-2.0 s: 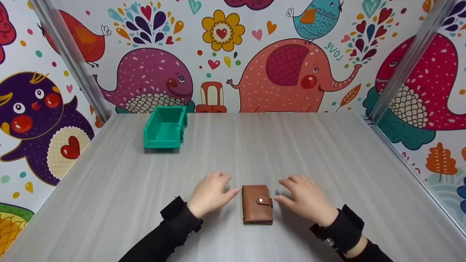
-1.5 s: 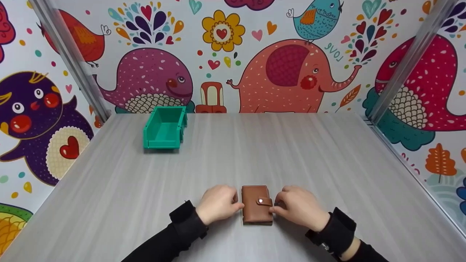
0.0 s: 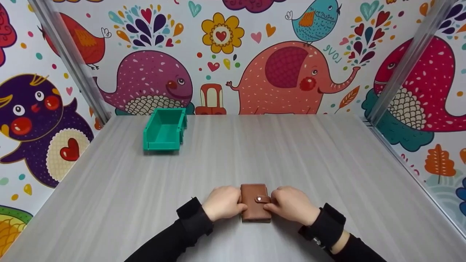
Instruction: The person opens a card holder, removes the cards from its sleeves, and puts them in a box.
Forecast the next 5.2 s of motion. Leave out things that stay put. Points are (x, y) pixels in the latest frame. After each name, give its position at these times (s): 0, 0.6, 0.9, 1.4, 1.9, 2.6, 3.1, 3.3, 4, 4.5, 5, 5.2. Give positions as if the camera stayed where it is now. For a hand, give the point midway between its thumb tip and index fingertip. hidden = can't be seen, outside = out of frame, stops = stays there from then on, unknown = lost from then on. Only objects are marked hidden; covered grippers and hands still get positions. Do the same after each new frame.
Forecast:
brown leather card holder: (256, 202) (254, 189) (253, 184) (252, 177) stops
left hand: (241, 211) (241, 197) (241, 191) (240, 184) stops
right hand: (270, 209) (268, 197) (267, 192) (265, 185) (265, 183) (265, 181) (261, 172) (258, 173) stops

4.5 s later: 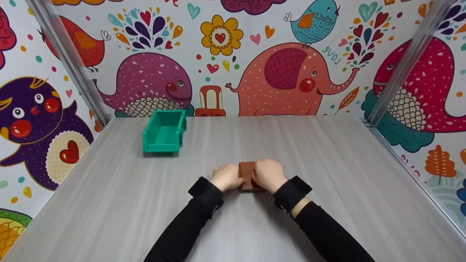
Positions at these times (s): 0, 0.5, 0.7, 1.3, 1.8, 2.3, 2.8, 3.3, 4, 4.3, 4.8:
right hand: (257, 174) (256, 175) (256, 176) (256, 176) (257, 175) (257, 175) (255, 171) (260, 175) (266, 171) (270, 170) (274, 172)

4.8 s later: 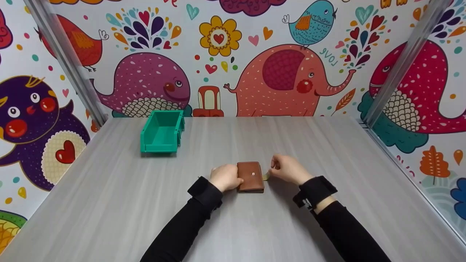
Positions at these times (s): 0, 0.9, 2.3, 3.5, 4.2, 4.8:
left hand: (240, 183) (239, 183) (243, 179) (255, 179) (239, 173) (226, 174)

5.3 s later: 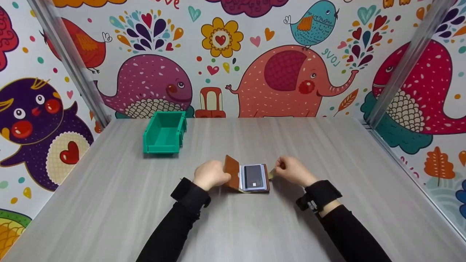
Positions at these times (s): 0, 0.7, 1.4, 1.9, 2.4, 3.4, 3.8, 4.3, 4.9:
right hand: (278, 173) (280, 175) (282, 178) (282, 178) (279, 177) (264, 174) (262, 177) stops

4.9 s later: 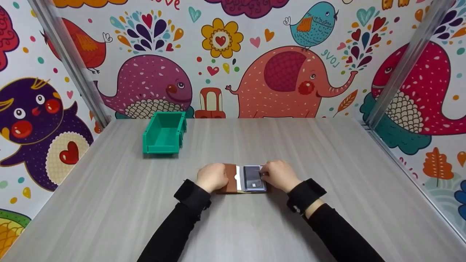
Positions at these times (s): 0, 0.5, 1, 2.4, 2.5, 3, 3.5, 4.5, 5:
left hand: (221, 182) (230, 180) (237, 180) (244, 181) (244, 181) (244, 181) (244, 180) (240, 181) (239, 181)

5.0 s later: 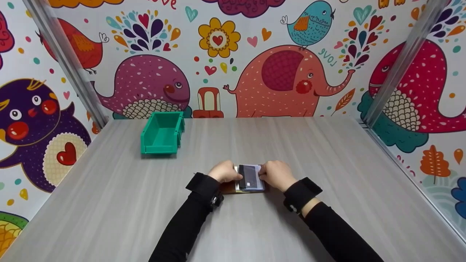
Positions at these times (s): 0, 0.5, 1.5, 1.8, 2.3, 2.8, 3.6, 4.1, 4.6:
black chip card: (248, 176) (248, 177) (248, 176) (243, 176) (234, 176) (225, 171) (187, 139) (176, 131) (163, 127)
left hand: (237, 181) (236, 179) (238, 179) (234, 178) (225, 177) (214, 173) (176, 144) (166, 136) (154, 132)

